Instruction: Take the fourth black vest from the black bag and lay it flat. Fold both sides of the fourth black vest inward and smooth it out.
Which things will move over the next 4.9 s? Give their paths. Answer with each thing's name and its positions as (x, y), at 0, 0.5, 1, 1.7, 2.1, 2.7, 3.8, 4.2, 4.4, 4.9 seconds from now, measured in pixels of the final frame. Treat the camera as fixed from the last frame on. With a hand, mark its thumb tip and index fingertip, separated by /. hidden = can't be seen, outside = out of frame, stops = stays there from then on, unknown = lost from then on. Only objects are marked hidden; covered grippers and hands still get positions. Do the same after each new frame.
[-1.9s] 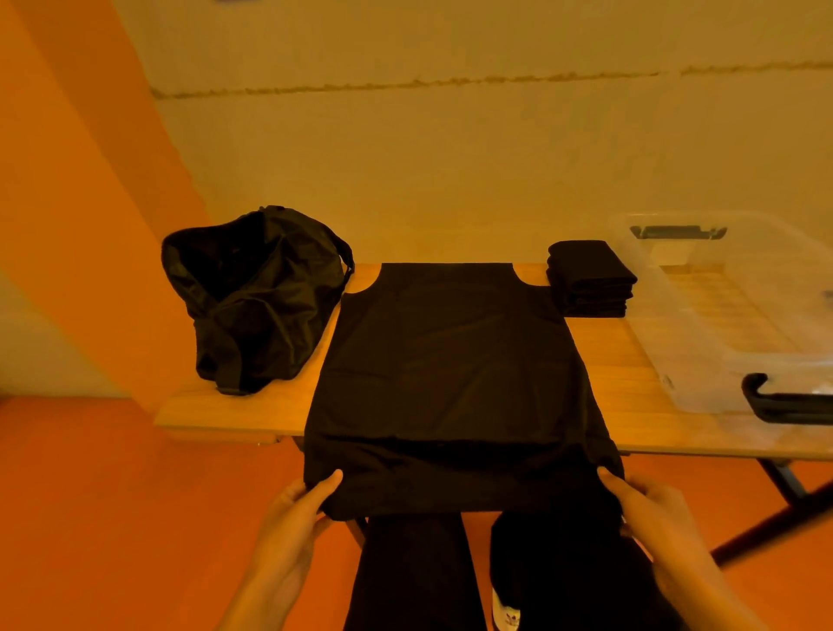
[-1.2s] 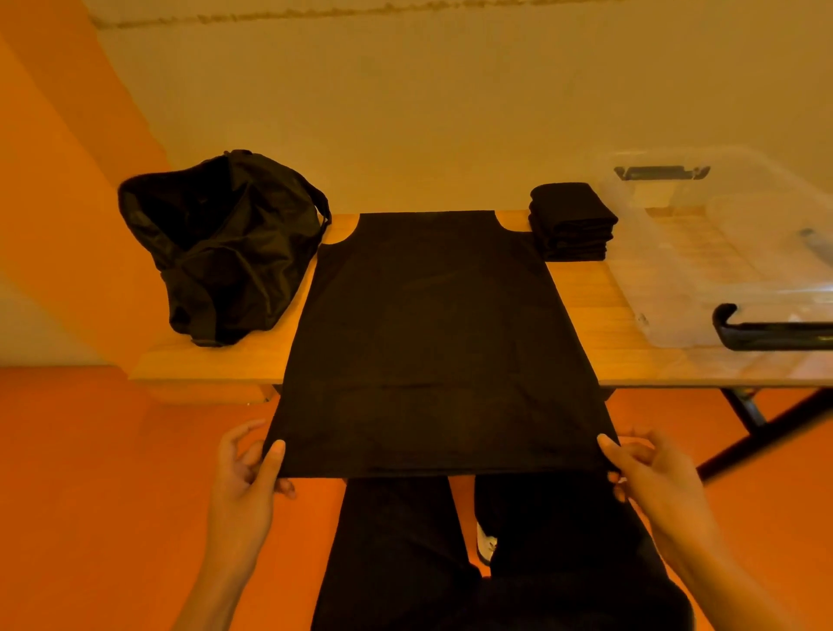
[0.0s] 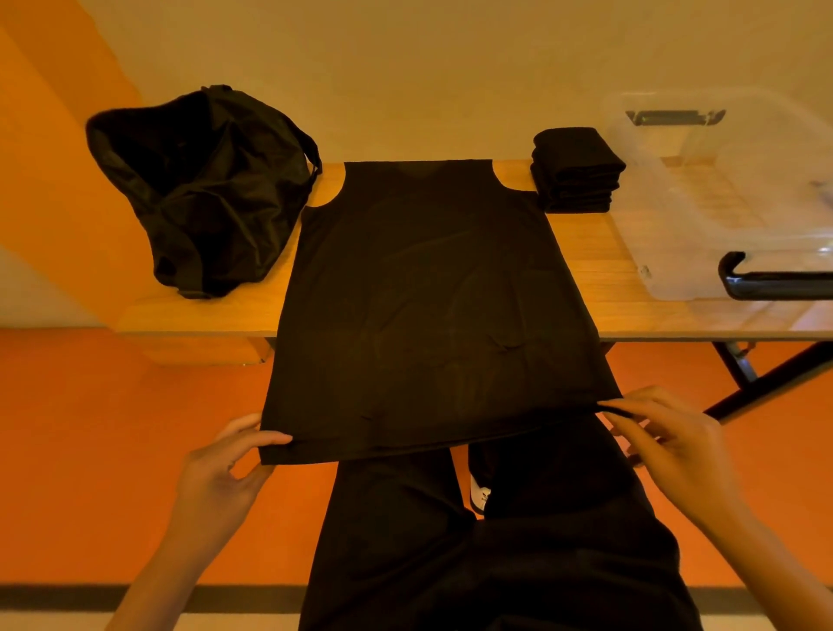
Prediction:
black vest: (432, 306) (432, 302) (423, 290) (421, 229) (422, 227) (427, 235) (434, 265) (428, 270) (431, 272) (426, 266)
right hand: (614, 415)/(602, 401) (629, 401)/(613, 378) (625, 365)/(612, 347) (553, 164)/(558, 188) (534, 147)/(547, 146) (525, 152)/(540, 146) (476, 277)/(490, 247) (470, 229)/(487, 204) (487, 235)/(502, 208) (453, 214)/(462, 188)

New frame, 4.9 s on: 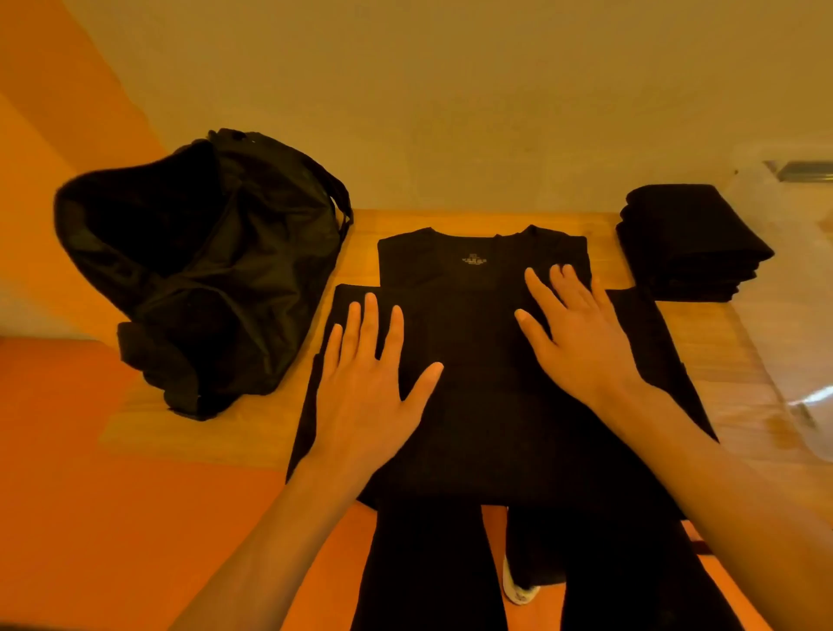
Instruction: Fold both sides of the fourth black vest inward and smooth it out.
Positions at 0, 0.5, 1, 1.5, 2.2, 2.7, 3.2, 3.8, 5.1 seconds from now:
black vest: (484, 377) (490, 386) (484, 408) (484, 384) (501, 365) (498, 378) (511, 385) (489, 378) (484, 376)
left hand: (434, 359)/(392, 303) (396, 436)/(334, 381) (393, 448)/(335, 388) (527, 374)/(505, 318) (659, 382)/(660, 322) (657, 387)/(661, 316) (502, 332)/(471, 277) (412, 356)/(370, 307) (445, 331)/(402, 279)
right hand: (522, 307)/(532, 265) (337, 312)/(334, 273) (334, 303)/(335, 265) (597, 399)/(610, 355) (651, 457)/(684, 401) (646, 471)/(680, 409) (617, 365)/(646, 313) (567, 326)/(597, 288) (540, 321)/(572, 280)

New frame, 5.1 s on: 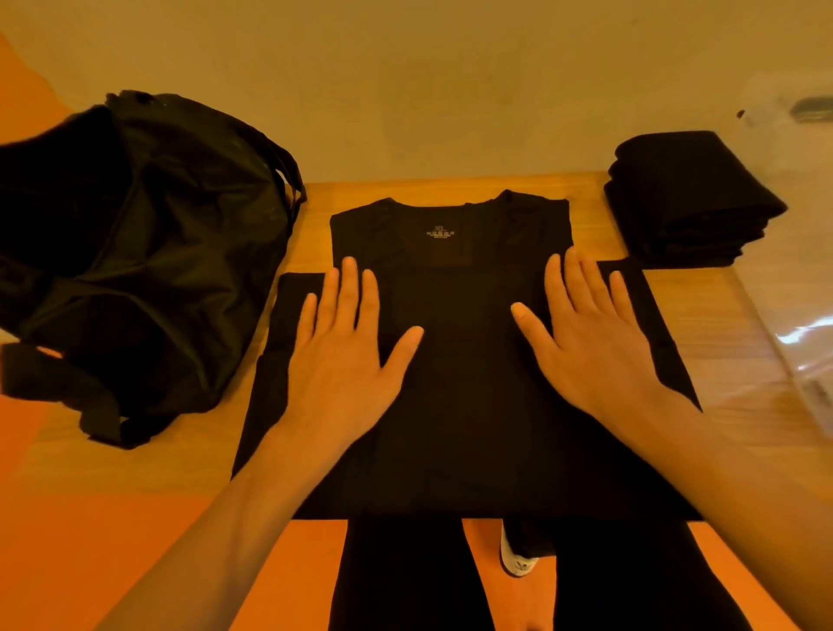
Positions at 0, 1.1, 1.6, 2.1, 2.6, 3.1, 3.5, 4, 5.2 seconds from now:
black vest: (462, 371) (485, 383) (468, 375) (458, 395) (458, 362) (470, 372) (471, 387) (467, 389) (471, 396)
left hand: (413, 324)/(363, 265) (393, 489)/(348, 409) (400, 516)/(350, 420) (515, 306)/(512, 235) (640, 343)/(639, 284) (446, 244)/(436, 207) (369, 215)/(358, 203) (372, 216)/(364, 213) (346, 310)/(352, 292)
right hand: (522, 304)/(557, 253) (367, 367)/(376, 302) (277, 317)/(277, 272) (602, 402)/(619, 338) (641, 449)/(675, 388) (539, 212)/(537, 196) (507, 208)/(532, 209) (515, 203)/(531, 198) (564, 302)/(560, 285)

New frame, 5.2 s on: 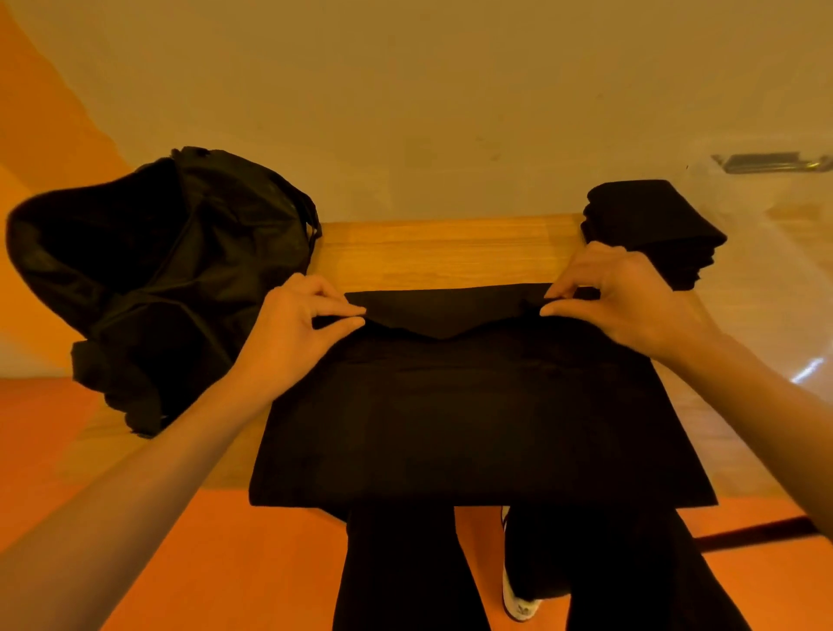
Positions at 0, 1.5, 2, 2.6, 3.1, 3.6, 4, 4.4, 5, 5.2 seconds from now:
black vest: (469, 397) (461, 398) (470, 402) (452, 396) (480, 395) (471, 397) (469, 402) (470, 408) (474, 418) (471, 421)
left hand: (359, 322)/(365, 307) (437, 313)/(417, 266) (490, 327)/(457, 276) (619, 345)/(616, 291) (391, 425)/(328, 386) (368, 503)/(328, 414) (277, 506)/(296, 461) (256, 503)/(283, 470) (246, 515)/(283, 493) (234, 525)/(268, 501)
right hand: (545, 313)/(542, 300) (487, 295)/(506, 252) (554, 331)/(575, 285) (623, 426)/(645, 374) (353, 319)/(359, 283) (468, 387)/(462, 330) (681, 513)/(666, 459) (698, 507)/(687, 467) (707, 509)/(689, 468) (711, 508)/(693, 470)

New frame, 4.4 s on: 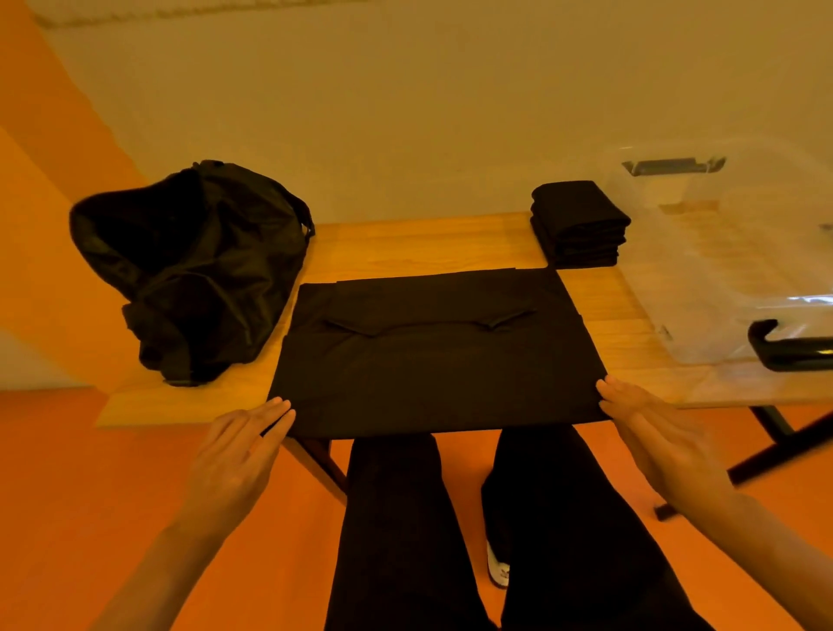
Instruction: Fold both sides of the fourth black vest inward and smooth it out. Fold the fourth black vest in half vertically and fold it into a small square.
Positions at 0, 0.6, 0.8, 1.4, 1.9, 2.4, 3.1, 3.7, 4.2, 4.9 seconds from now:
black vest: (436, 354) (438, 359) (435, 360) (437, 351) (435, 334) (435, 331) (439, 331) (437, 333) (436, 328) (454, 334)
left hand: (266, 436)/(287, 409) (258, 444)/(288, 422) (249, 448)/(277, 426) (251, 383)/(249, 376) (283, 307)/(280, 306) (292, 287)/(286, 289) (299, 300)/(288, 296) (357, 327)/(320, 294) (427, 312)/(400, 273) (393, 293)/(375, 263)
right hand: (614, 422)/(603, 390) (615, 417)/(605, 392) (618, 416)/(608, 393) (632, 332)/(620, 318) (575, 269)/(573, 264) (571, 273)/(570, 271) (560, 273)/(567, 269) (522, 304)/(531, 271) (447, 308)/(450, 269) (524, 331)/(545, 305)

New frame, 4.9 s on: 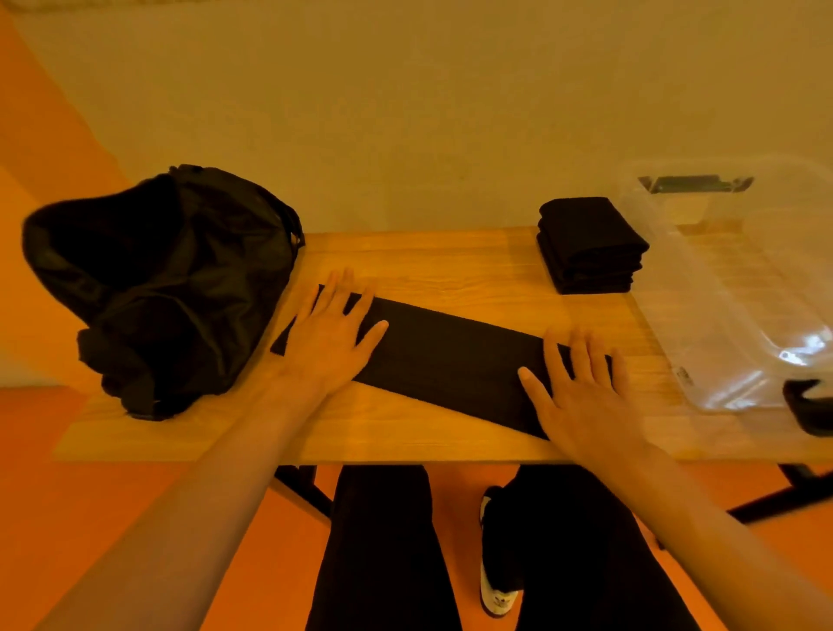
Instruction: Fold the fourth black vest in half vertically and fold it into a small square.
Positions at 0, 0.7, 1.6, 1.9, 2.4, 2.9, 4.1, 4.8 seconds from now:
black vest: (449, 364) (454, 363) (458, 344) (465, 338) (464, 334) (467, 331) (465, 363) (465, 380)
left hand: (384, 318)/(366, 281) (418, 311)/(376, 278) (470, 278)/(446, 243) (492, 277)/(481, 239) (492, 277)/(483, 238) (467, 380)/(478, 339) (418, 487)/(439, 461) (444, 491)/(447, 465)
right hand: (527, 368)/(550, 334) (505, 397)/(516, 338) (458, 434)/(436, 362) (426, 419)/(430, 346) (424, 415)/(426, 346) (489, 444)/(475, 381) (532, 484)/(509, 447) (553, 468)/(536, 444)

